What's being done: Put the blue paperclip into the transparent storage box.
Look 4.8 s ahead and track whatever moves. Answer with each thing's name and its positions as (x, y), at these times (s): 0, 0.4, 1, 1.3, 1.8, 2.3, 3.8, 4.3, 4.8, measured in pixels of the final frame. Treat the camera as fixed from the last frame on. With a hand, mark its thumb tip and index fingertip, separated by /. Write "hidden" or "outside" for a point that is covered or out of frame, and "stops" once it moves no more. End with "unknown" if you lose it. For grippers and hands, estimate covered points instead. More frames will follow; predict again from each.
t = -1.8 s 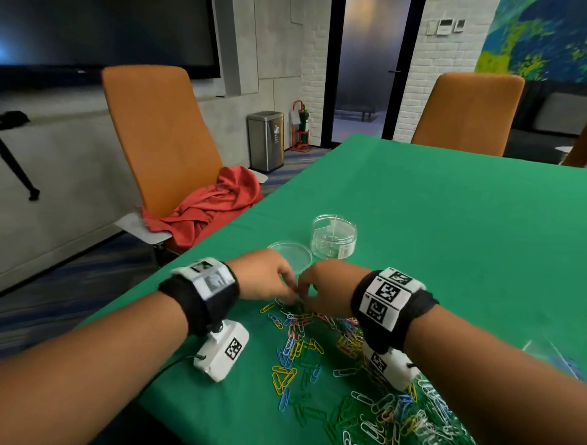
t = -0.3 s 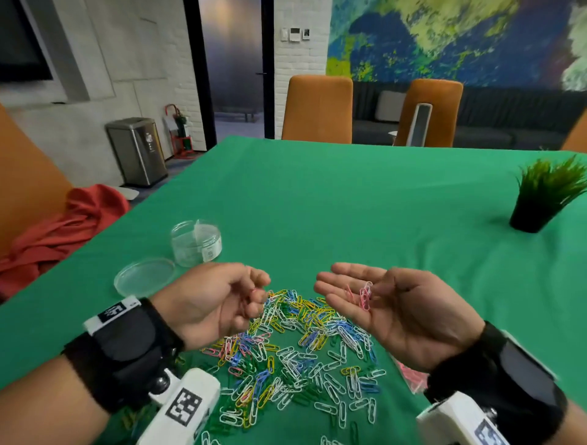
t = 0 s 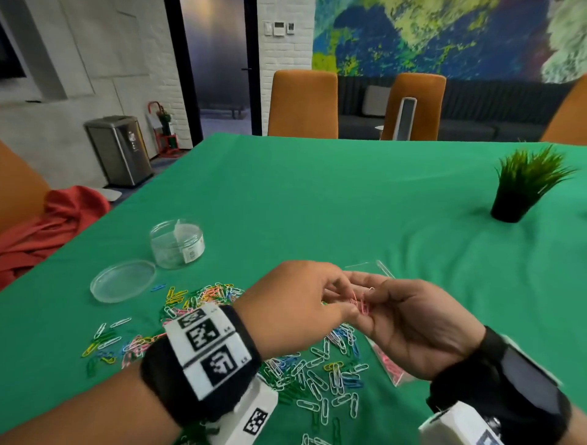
small bunch of pink paperclips: (360, 304) (391, 282) (387, 287) hidden hidden hidden hidden hidden hidden
left hand: (361, 312)/(354, 298) (391, 293)/(383, 281) (395, 274)/(407, 268) (397, 283)/(408, 273) (317, 258)/(322, 261) (172, 334)/(178, 324) (118, 332)/(122, 330) (121, 321)/(112, 327) (87, 355)/(129, 354)
right hand: (359, 301)/(324, 281) (388, 291)/(367, 270) (423, 281)/(434, 279) (450, 298)/(442, 292) (456, 285)/(436, 264) (281, 335)/(280, 330) (191, 351)/(181, 336) (195, 353)/(190, 358) (186, 330)/(166, 337)

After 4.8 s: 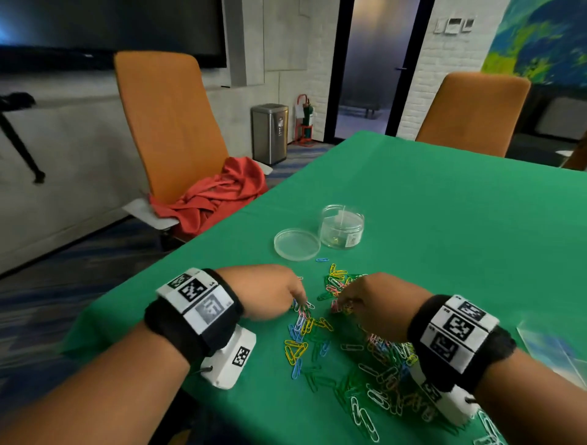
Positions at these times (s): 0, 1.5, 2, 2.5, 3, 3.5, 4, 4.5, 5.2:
left hand: (283, 294)/(305, 306) (296, 292)/(297, 289) (291, 295)/(293, 291) (283, 282)/(286, 298) (282, 319)/(294, 312) (278, 322)/(276, 312) (271, 314)/(270, 316) (289, 273)/(275, 291) (514, 346)/(551, 366)
right hand: (357, 306)/(334, 305) (352, 280)/(338, 288) (345, 310)/(344, 313) (332, 275)/(321, 281) (350, 273)/(335, 274) (334, 294)/(337, 299) (311, 303)/(306, 302) (551, 330)/(574, 326) outside

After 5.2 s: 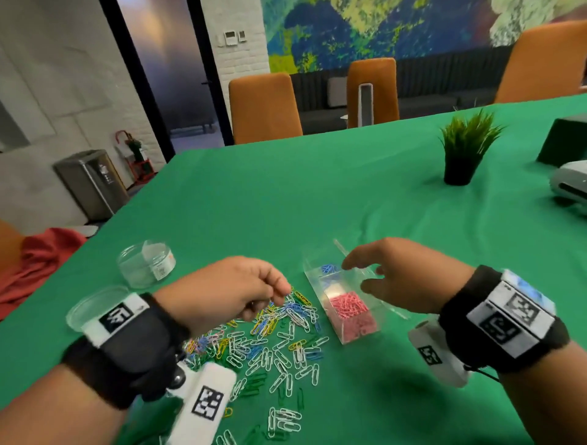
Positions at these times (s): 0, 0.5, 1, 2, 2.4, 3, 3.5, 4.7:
left hand: (265, 299)/(284, 300) (275, 271)/(300, 262) (147, 349)/(151, 336) (160, 298)/(167, 299) (156, 292)/(162, 293) (173, 300)/(176, 302) (156, 305)/(159, 310) (151, 279)/(154, 293)
right hand: (362, 281)/(337, 263) (369, 298)/(350, 270) (327, 281)/(304, 259) (235, 289)/(222, 292) (246, 271)/(228, 277) (231, 289)/(222, 297) (224, 268)/(212, 270) (213, 291)/(201, 299)

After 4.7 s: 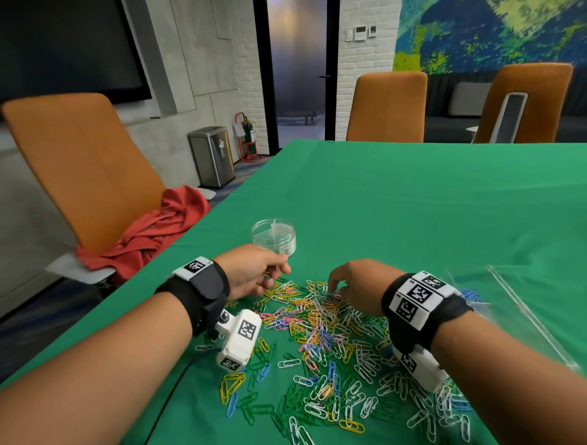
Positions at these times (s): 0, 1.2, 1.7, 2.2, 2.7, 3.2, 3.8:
transparent rectangular storage box: (506, 317) (506, 317) (506, 317) (506, 317) (506, 317) (506, 317) (495, 335)
left hand: (286, 258)/(287, 273) (287, 284)/(289, 284) (285, 276)/(282, 274) (301, 277)/(288, 288) (445, 305)/(457, 312) (493, 307)/(533, 319) (447, 319)/(456, 323)
right hand: (342, 289)/(327, 292) (358, 285)/(346, 287) (350, 268)/(359, 274) (514, 289)/(539, 315) (553, 329)/(494, 305) (559, 357)/(534, 340) (482, 333)/(467, 327)

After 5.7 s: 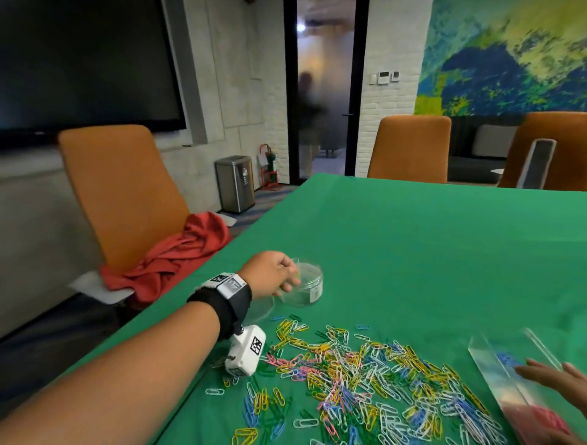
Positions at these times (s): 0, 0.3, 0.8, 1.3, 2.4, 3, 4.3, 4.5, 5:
transparent rectangular storage box: (521, 385) (521, 385) (521, 385) (553, 393) (570, 389) stops

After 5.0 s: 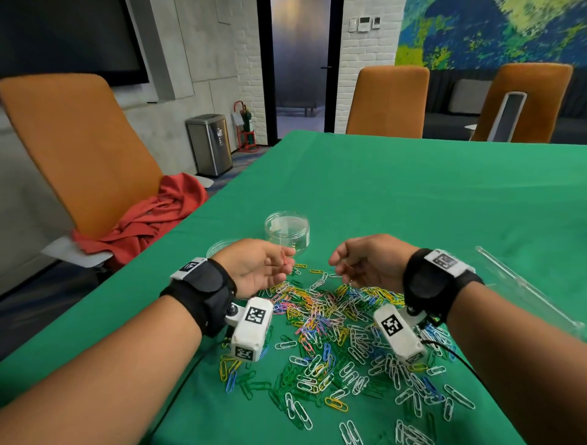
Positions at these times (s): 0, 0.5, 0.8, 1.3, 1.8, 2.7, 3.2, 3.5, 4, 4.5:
left hand: (281, 265)/(293, 256) (300, 278)/(306, 281) (323, 290)/(318, 288) (307, 274)/(299, 280) (382, 244)/(374, 253) (455, 278)/(464, 278) (299, 337)/(314, 320) (321, 332)/(333, 316) (325, 329)/(338, 321) (330, 323)/(340, 312)
right hand: (347, 262)/(334, 264) (336, 288)/(330, 285) (336, 288)/(330, 284) (333, 275)/(336, 280) (538, 287)/(520, 293) outside (433, 296)/(427, 300) (424, 340)/(433, 323) (430, 328)/(427, 321) (419, 338)/(432, 330)

